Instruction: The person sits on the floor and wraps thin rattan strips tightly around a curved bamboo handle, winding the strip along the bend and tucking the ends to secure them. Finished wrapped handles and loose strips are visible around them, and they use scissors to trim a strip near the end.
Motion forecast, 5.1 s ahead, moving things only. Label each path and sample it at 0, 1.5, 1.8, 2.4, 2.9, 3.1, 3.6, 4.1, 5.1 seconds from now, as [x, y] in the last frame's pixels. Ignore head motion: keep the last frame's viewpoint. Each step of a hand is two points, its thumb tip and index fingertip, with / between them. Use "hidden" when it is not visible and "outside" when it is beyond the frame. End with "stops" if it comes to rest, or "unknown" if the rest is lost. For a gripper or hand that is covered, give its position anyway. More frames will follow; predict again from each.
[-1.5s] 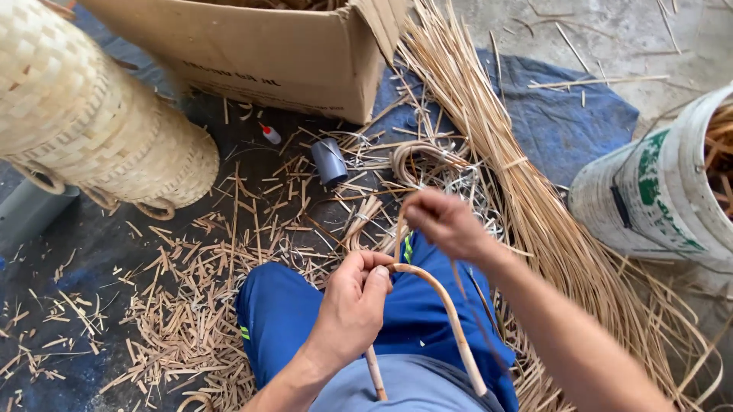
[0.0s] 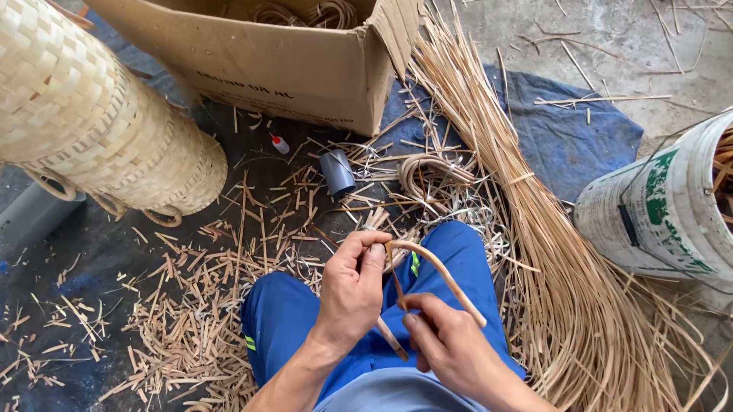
U-shaped bamboo handle: [403, 244] [399, 253] [416, 277] [417, 253] [420, 291] [430, 314] [432, 302] [418, 289] [433, 322]
thin brown rattan strip: [400, 293] [405, 273] [413, 242] [413, 302] [420, 302] [429, 324] [424, 329] [416, 300] [440, 356]
left hand: [381, 248]/[390, 243] [378, 261]/[388, 254] [395, 274]/[404, 273] [393, 257]/[402, 249] [405, 300]/[404, 284] [418, 321]/[413, 312] [413, 309]/[417, 301] [400, 292]/[408, 286] [418, 343]/[428, 320]
right hand: [407, 319]/[401, 310] [411, 286]/[407, 282] [421, 231]/[414, 223] [417, 328]/[405, 302] [428, 315]/[416, 308] [437, 334]/[428, 334] [432, 345]/[422, 352] [427, 307]/[425, 313] [463, 391]/[455, 405]

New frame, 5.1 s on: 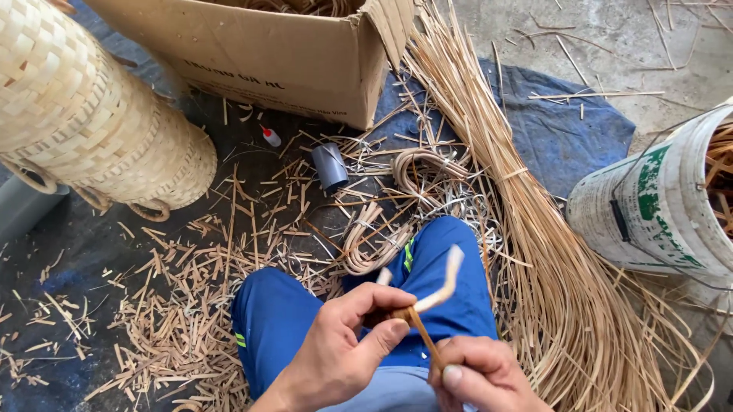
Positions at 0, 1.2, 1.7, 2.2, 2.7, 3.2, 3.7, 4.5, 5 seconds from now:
U-shaped bamboo handle: [419, 307] [418, 318] [424, 287] [411, 299] [396, 292] [398, 284] [400, 288] [376, 260] [365, 297]
thin brown rattan strip: [427, 340] [431, 340] [425, 305] [418, 305] [410, 300] [399, 305] [403, 312] [385, 266] [371, 318]
left hand: [404, 328]/[414, 305] [416, 333]/[415, 319] [402, 294]/[410, 281] [403, 301]/[406, 297] [382, 288]/[390, 285] [388, 290]/[398, 286] [385, 298]/[391, 286] [365, 269]/[375, 254] [348, 305]/[354, 294]
right hand: [450, 373]/[443, 388] [444, 356]/[445, 379] [438, 320]/[428, 325] [418, 333]/[422, 316] [412, 302]/[409, 294] [433, 349]/[409, 327] [407, 339]/[391, 322] [391, 261]/[390, 274] [381, 340]/[371, 333]

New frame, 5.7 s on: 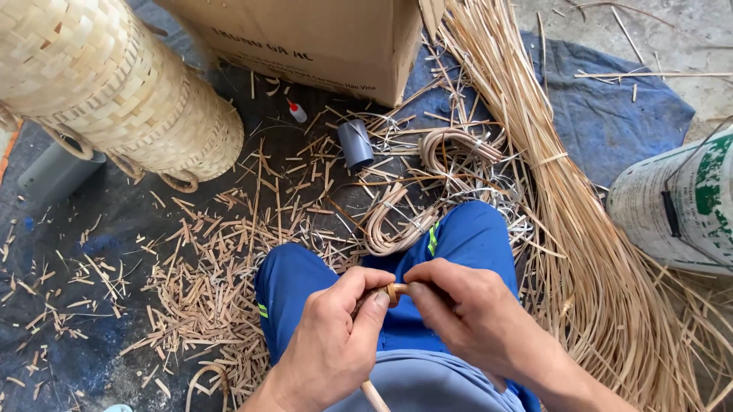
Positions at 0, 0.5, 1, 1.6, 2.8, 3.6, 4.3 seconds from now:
U-shaped bamboo handle: [396, 288] [400, 290] [401, 293] [403, 297] [414, 278] [418, 304] [414, 298]
thin brown rattan strip: [395, 298] [419, 294] [423, 298] [422, 293] [422, 309] [453, 329] [443, 326]
left hand: [382, 292]/[390, 282] [388, 294]/[398, 284] [390, 294]/[400, 277] [396, 306]/[401, 286] [400, 291]/[403, 269] [419, 308]/[420, 285] [422, 311]/[421, 291]
right hand: [416, 296]/[413, 282] [407, 304]/[413, 287] [399, 305]/[417, 296] [417, 302]/[416, 305] [441, 339]/[412, 340] [483, 346]/[440, 317] [465, 345]/[428, 312]

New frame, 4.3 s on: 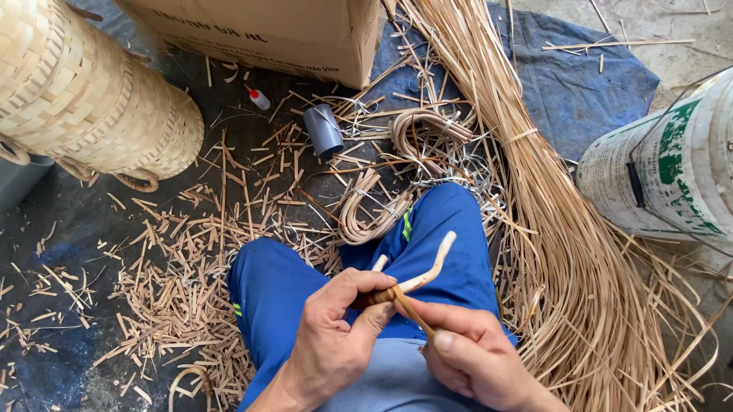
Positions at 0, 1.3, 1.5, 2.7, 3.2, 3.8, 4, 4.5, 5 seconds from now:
U-shaped bamboo handle: [385, 295] [387, 255] [383, 275] [380, 274] [362, 275] [360, 273] [358, 270] [368, 280] [374, 268]
thin brown rattan strip: [418, 319] [408, 258] [406, 254] [401, 259] [378, 304] [392, 288] [385, 298] [391, 288] [389, 284]
left hand: [393, 307]/[391, 287] [383, 264]/[392, 251] [375, 282]/[388, 263] [386, 282]/[380, 259] [360, 280]/[366, 265] [367, 274]/[367, 261] [361, 276]/[358, 258] [366, 283]/[374, 265] [374, 273]/[379, 260]
right hand: [440, 336]/[402, 306] [428, 277]/[429, 268] [424, 234]/[423, 234] [408, 252]/[410, 264] [391, 318]/[378, 285] [414, 297]/[398, 305] [404, 318]/[391, 321] [400, 291]/[395, 289] [427, 328]/[416, 314]

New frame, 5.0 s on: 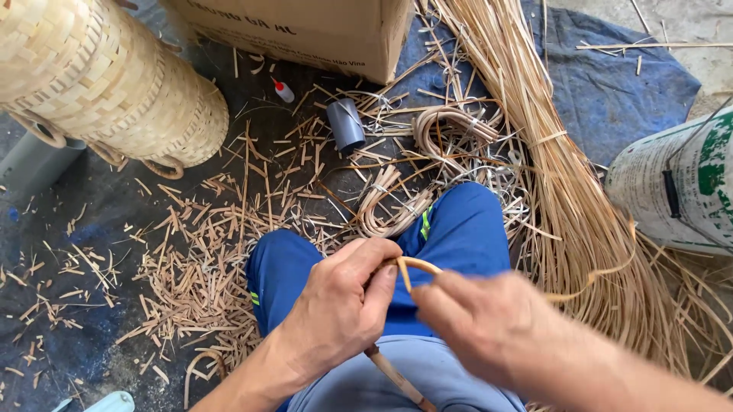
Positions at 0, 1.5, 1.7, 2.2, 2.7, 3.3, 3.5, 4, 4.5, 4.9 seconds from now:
U-shaped bamboo handle: [394, 262] [385, 261] [386, 264] [384, 272] [402, 253] [371, 264] [381, 265] [394, 287] [406, 261] [379, 262]
thin brown rattan strip: [407, 279] [385, 280] [393, 287] [405, 274] [402, 272] [390, 271] [393, 275] [401, 273] [407, 277] [399, 265]
left hand: [393, 267]/[399, 254] [375, 271]/[387, 254] [372, 271]/[385, 257] [388, 276]/[395, 269] [391, 272]/[396, 247] [372, 272]/[371, 250] [372, 271]/[381, 257] [383, 284]/[388, 282] [398, 284]/[403, 258] [388, 272]/[385, 248]
right hand: [444, 326]/[433, 311] [390, 313]/[371, 285] [394, 319]/[382, 307] [430, 272]/[403, 236] [405, 293]/[392, 284] [408, 292]/[395, 280] [404, 295]/[395, 281] [404, 267]/[400, 241] [414, 296]/[409, 278] [407, 276]/[396, 268]

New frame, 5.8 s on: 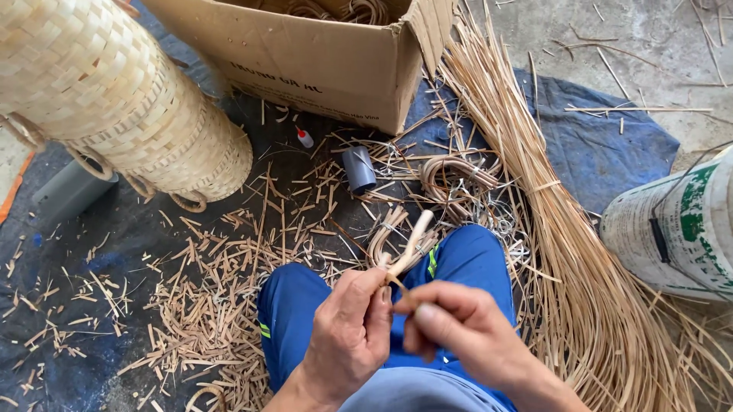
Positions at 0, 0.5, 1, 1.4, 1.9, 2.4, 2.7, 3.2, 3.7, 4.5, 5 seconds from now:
U-shaped bamboo handle: [389, 275] [394, 290] [392, 300] [404, 268] [405, 275] [386, 296] [393, 304] [392, 308] [393, 310] [404, 302] [393, 295]
thin brown rattan strip: [402, 287] [399, 281] [422, 290] [420, 288] [418, 284] [411, 315] [403, 314] [415, 286] [410, 324] [420, 315] [415, 300]
left hand: [384, 290]/[383, 269] [380, 295]/[389, 290] [410, 313]/[413, 301] [399, 297]/[402, 268] [397, 305]/[401, 273] [387, 302]/[390, 285] [382, 308]/[395, 297] [386, 316]/[396, 306] [381, 308]/[397, 304] [405, 309]/[420, 299] [388, 301]/[397, 291]
right hand: [426, 309]/[403, 310] [414, 294]/[400, 279] [461, 308]/[435, 278] [424, 308]/[411, 310] [424, 297]/[410, 306] [429, 336]/[416, 341] [415, 317]/[411, 335] [428, 271]/[428, 265] [422, 332]/[419, 344] [435, 338]/[447, 329] [440, 310]/[428, 301]

